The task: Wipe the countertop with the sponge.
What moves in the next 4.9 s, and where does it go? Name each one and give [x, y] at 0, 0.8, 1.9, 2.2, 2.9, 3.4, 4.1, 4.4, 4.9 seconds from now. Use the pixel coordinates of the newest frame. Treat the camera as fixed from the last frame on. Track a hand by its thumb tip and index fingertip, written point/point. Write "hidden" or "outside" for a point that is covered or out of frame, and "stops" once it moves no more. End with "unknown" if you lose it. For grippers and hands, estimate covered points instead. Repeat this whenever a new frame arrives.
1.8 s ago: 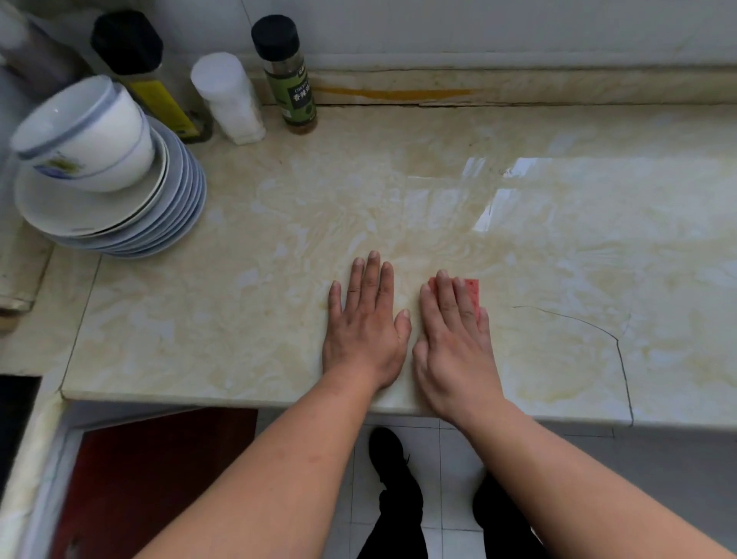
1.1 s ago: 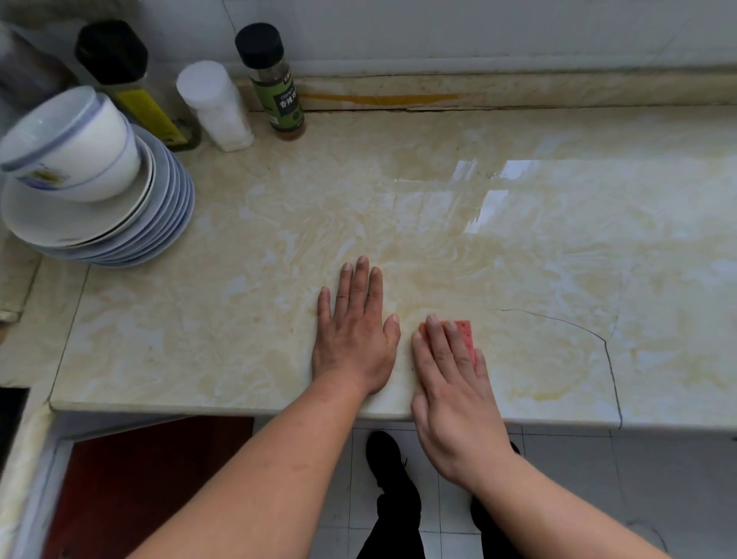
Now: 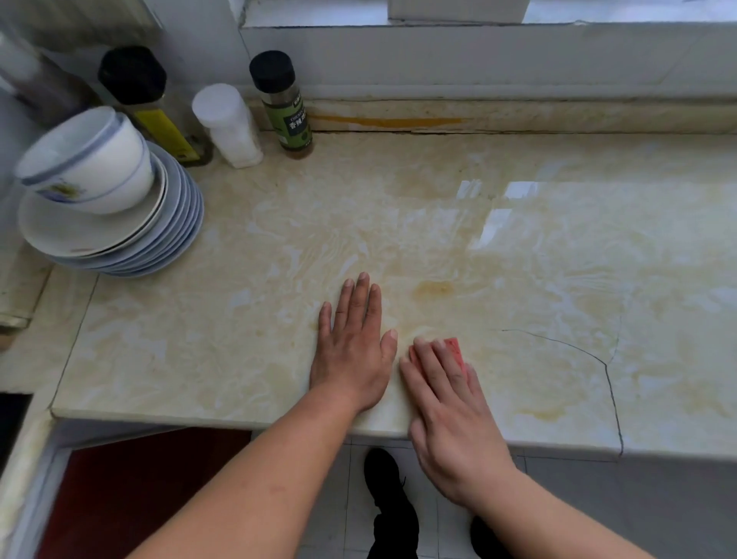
red sponge: [441, 360] [388, 349] [373, 338] [534, 349] [462, 298] [444, 277] [488, 316] [500, 349] [513, 360]
left hand: [389, 326]/[370, 279] [333, 310]/[310, 262] [332, 312]/[310, 264] [332, 312]/[309, 265] [422, 346]/[401, 294] [417, 341]/[397, 293] [425, 345]/[398, 293] [425, 345]/[398, 293] [429, 355]/[401, 298]
right hand: [417, 418]/[408, 355] [362, 404]/[358, 341] [351, 389]/[347, 329] [502, 388]/[504, 333] [431, 336]/[432, 283] [420, 310]/[412, 269] [464, 361]/[463, 303] [477, 407]/[473, 333] [512, 411]/[489, 329]

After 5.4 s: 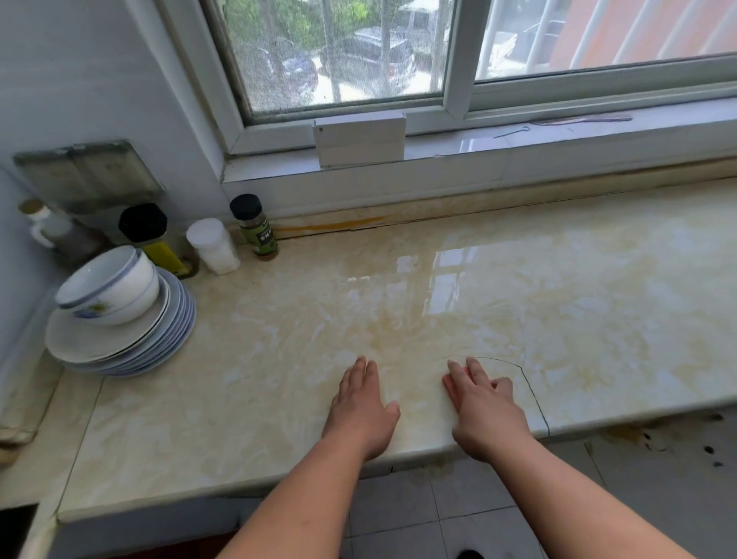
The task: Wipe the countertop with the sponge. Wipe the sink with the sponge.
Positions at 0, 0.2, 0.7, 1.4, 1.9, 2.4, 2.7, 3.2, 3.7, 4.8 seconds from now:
red sponge: [458, 385] [465, 384] [575, 356] outside outside outside outside outside outside outside
left hand: [392, 396]/[365, 356] [394, 394]/[369, 353] [478, 346]/[452, 302] outside outside outside outside outside outside outside
right hand: [472, 417]/[452, 356] [476, 400]/[469, 351] [579, 359]/[566, 310] outside outside outside outside outside outside outside

